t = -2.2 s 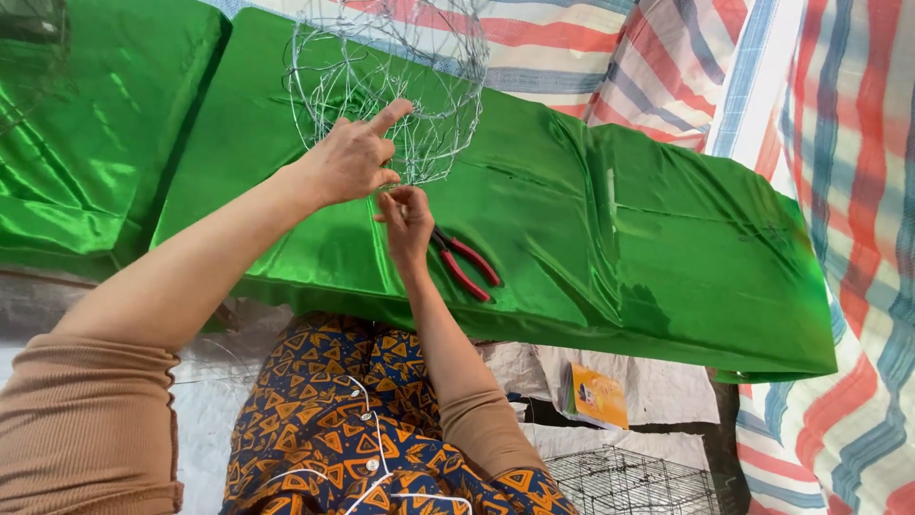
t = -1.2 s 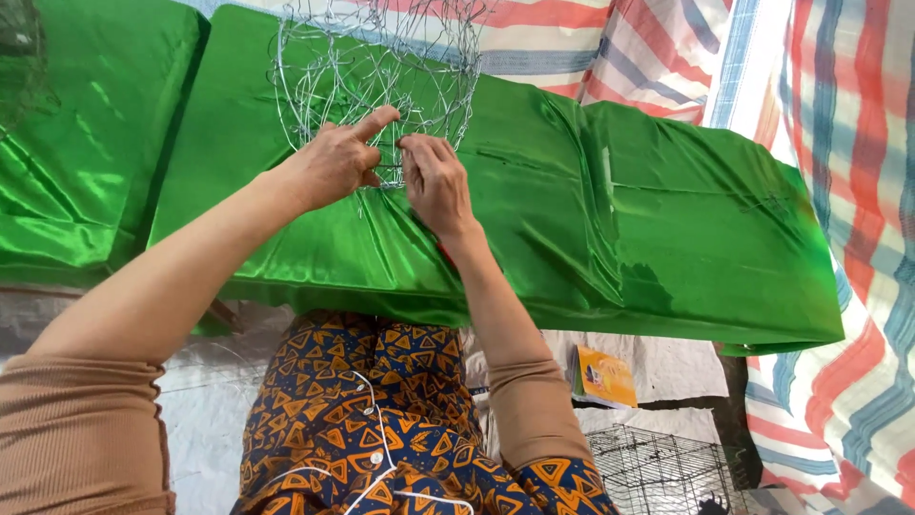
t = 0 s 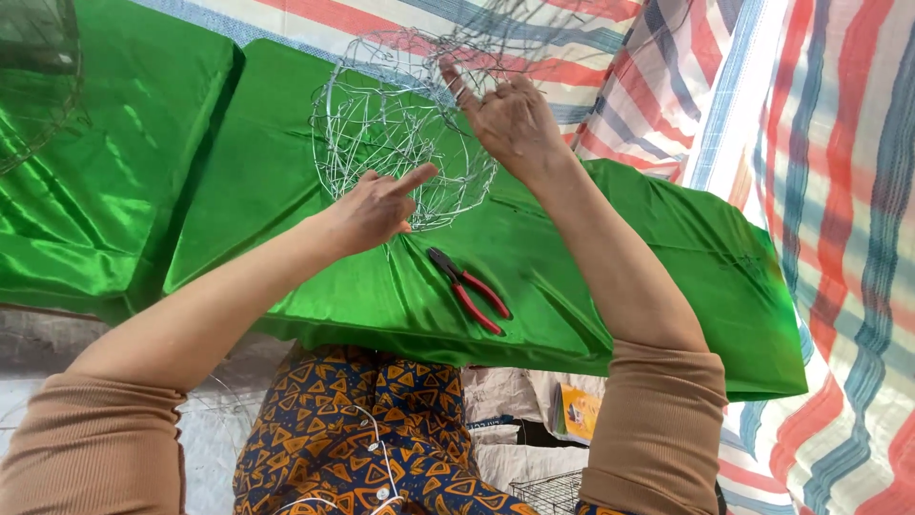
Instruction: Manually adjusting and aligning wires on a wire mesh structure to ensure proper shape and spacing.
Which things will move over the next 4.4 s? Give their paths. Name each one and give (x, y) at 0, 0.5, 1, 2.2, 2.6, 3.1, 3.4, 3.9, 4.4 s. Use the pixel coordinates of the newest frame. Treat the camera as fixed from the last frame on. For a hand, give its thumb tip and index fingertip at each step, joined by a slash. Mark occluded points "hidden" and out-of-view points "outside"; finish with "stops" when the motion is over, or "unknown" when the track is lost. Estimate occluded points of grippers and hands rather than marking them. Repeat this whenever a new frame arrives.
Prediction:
silver wire mesh frame: (406, 126) (398, 130) (407, 132) (417, 140) (423, 142) (429, 139) (426, 140) (421, 131) (404, 126)
left hand: (399, 225)/(391, 224) (403, 226)/(397, 224) (405, 221)/(425, 209) (409, 234)/(442, 200) (407, 232)/(428, 224) (409, 239)/(421, 229) (405, 229)/(422, 228) (398, 232)/(413, 235) (391, 209)/(385, 221)
right hand: (484, 108)/(450, 58) (470, 119)/(476, 127) (459, 139)/(470, 138) (399, 223)/(396, 231) (391, 213)/(395, 216) (412, 207)/(418, 202) (406, 218)/(413, 228) (417, 204)/(416, 200) (451, 133)/(460, 129)

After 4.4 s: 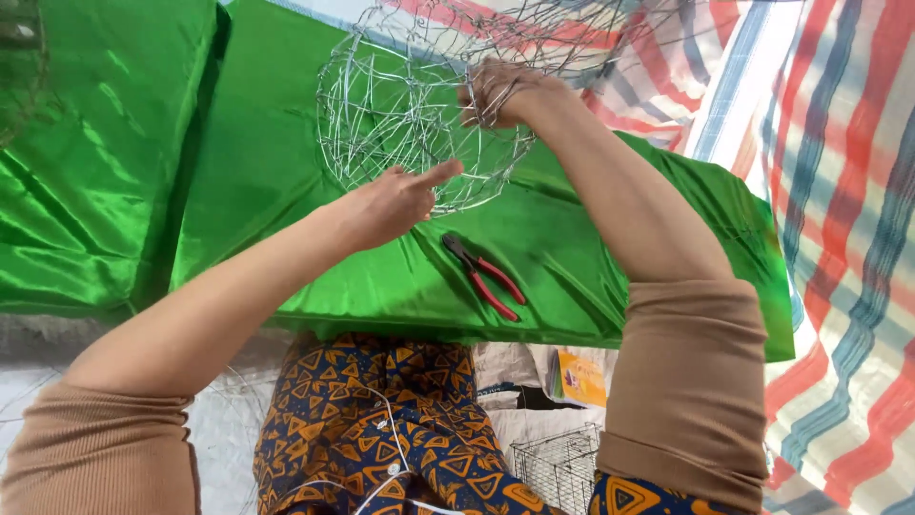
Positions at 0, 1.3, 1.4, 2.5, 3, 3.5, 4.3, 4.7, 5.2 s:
silver wire mesh frame: (423, 109) (409, 93) (409, 91) (402, 88) (421, 94) (429, 114) stops
left hand: (413, 202)/(408, 215) (418, 197)/(443, 163) (416, 197)/(434, 177) (412, 174)/(397, 185) (390, 176)/(390, 187) (388, 173)/(386, 195) (388, 173)/(384, 187) (388, 179)/(390, 186) (398, 193)/(408, 190)
right hand: (470, 114)/(479, 110) (439, 58)/(440, 80) (436, 72)/(439, 79) (439, 38)/(445, 46) (476, 78)/(480, 67) (466, 156)/(478, 159) (457, 148)/(469, 154) (424, 181)/(424, 157) (434, 181)/(418, 153)

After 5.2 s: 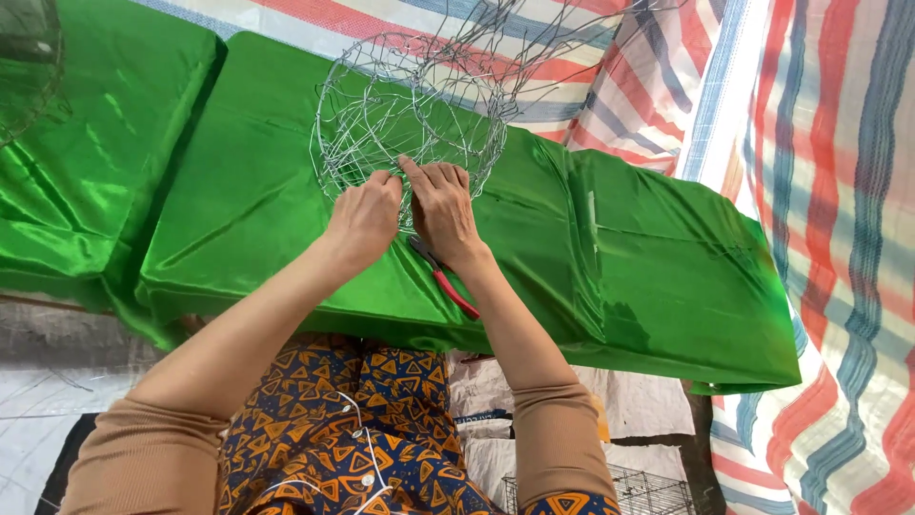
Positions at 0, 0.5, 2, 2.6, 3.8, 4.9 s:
left hand: (383, 196)/(393, 195) (366, 197)/(383, 165) (398, 179)/(394, 200) (395, 178)/(385, 211) (401, 207)/(384, 214) (398, 186)/(393, 186)
right hand: (415, 183)/(399, 156) (399, 181)/(398, 146) (412, 180)/(413, 165) (417, 163)/(409, 150) (414, 195)/(407, 151) (401, 202)/(409, 171)

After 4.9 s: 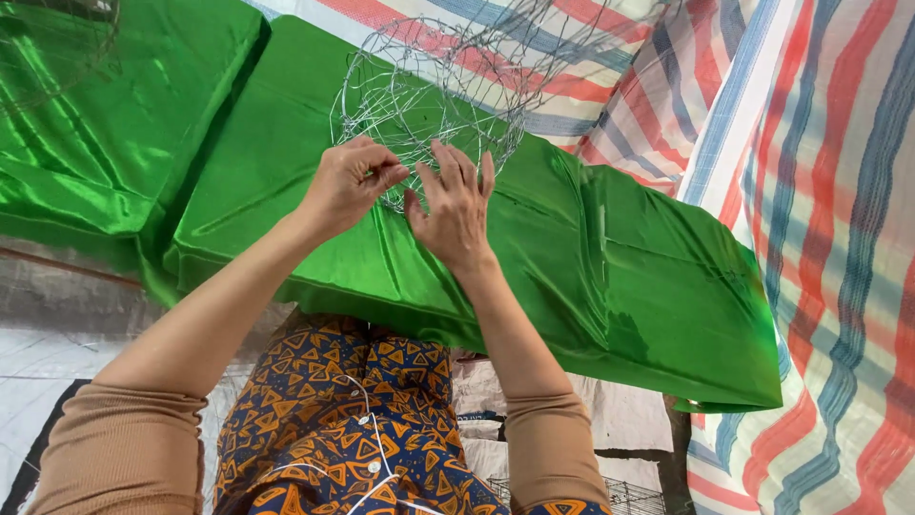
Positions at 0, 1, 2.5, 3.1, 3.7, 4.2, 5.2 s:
silver wire mesh frame: (429, 112) (435, 112) (432, 115) (432, 111) (436, 117) (442, 128) (436, 132)
left hand: (404, 174)/(399, 174) (413, 150)/(408, 111) (410, 185)/(403, 169) (401, 200)/(420, 176) (395, 204)/(425, 185) (391, 205)/(408, 181) (455, 173)/(430, 151)
right hand: (406, 192)/(416, 161) (412, 201)/(409, 202) (438, 180)/(411, 193) (473, 158)/(445, 195) (465, 166)/(445, 200) (455, 203)/(440, 198) (457, 201)/(461, 182)

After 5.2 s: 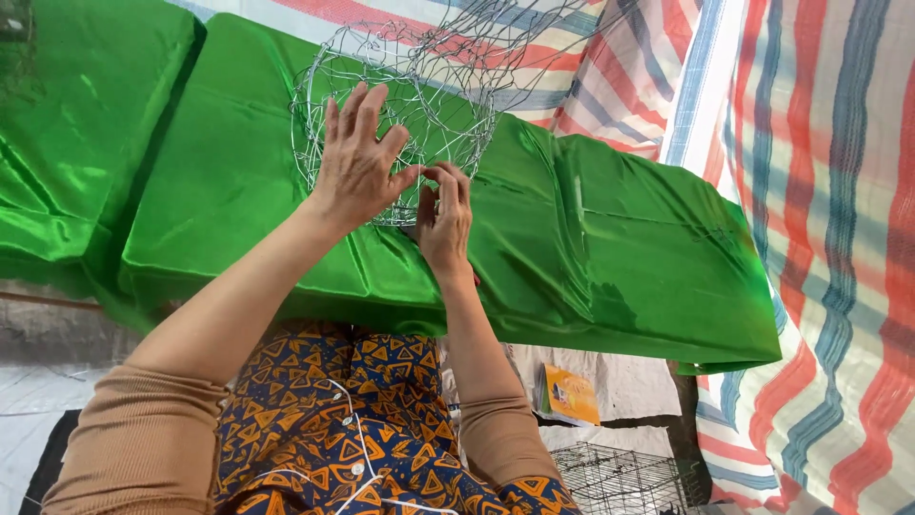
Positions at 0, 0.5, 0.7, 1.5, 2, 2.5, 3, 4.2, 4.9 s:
left hand: (422, 162)/(393, 142) (407, 144)/(380, 138) (401, 140)/(375, 131) (397, 130)/(372, 124) (406, 138)/(381, 132) (410, 147)/(387, 142) (413, 145)/(414, 126) (431, 160)/(400, 159) (419, 172)/(402, 156)
right hand: (426, 190)/(428, 170) (420, 182)/(423, 163) (413, 179)/(415, 163) (425, 179)/(418, 151) (429, 152)/(438, 137) (430, 156)/(440, 118) (448, 132)/(441, 124) (465, 92)/(479, 64) (469, 87)/(484, 63)

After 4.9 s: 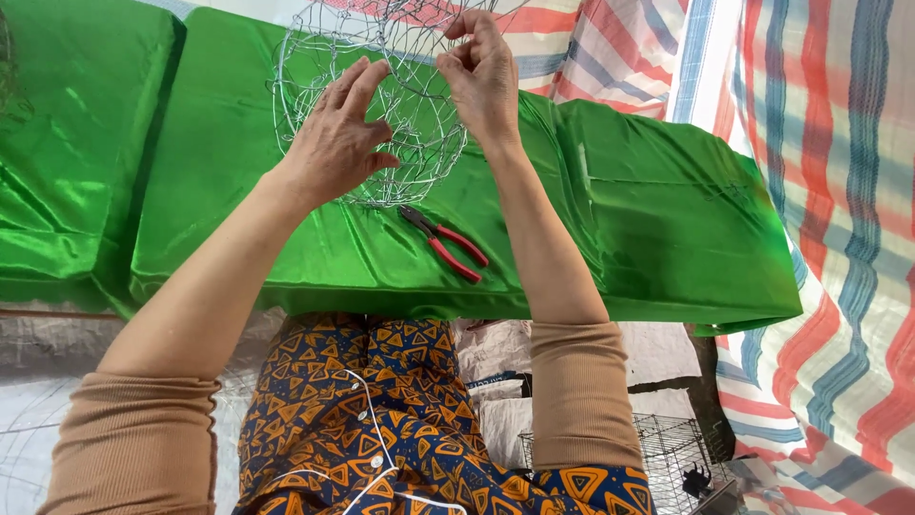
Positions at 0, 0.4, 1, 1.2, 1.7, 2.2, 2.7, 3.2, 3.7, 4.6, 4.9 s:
left hand: (399, 160)/(379, 145) (404, 150)/(375, 147) (405, 135)/(377, 146) (407, 128)/(375, 147) (406, 113)/(375, 141) (387, 144)/(371, 156) (341, 135)/(376, 113) (356, 129)/(361, 98) (339, 126)/(349, 115) (366, 94)/(345, 62) (364, 89)/(337, 62)
right hand: (438, 62)/(449, 33) (438, 60)/(451, 38) (433, 67)/(444, 46) (431, 71)/(440, 49) (428, 81)/(439, 74) (428, 83)/(443, 51) (408, 173)/(405, 150) (392, 173)/(382, 146) (389, 171)/(384, 151) stops

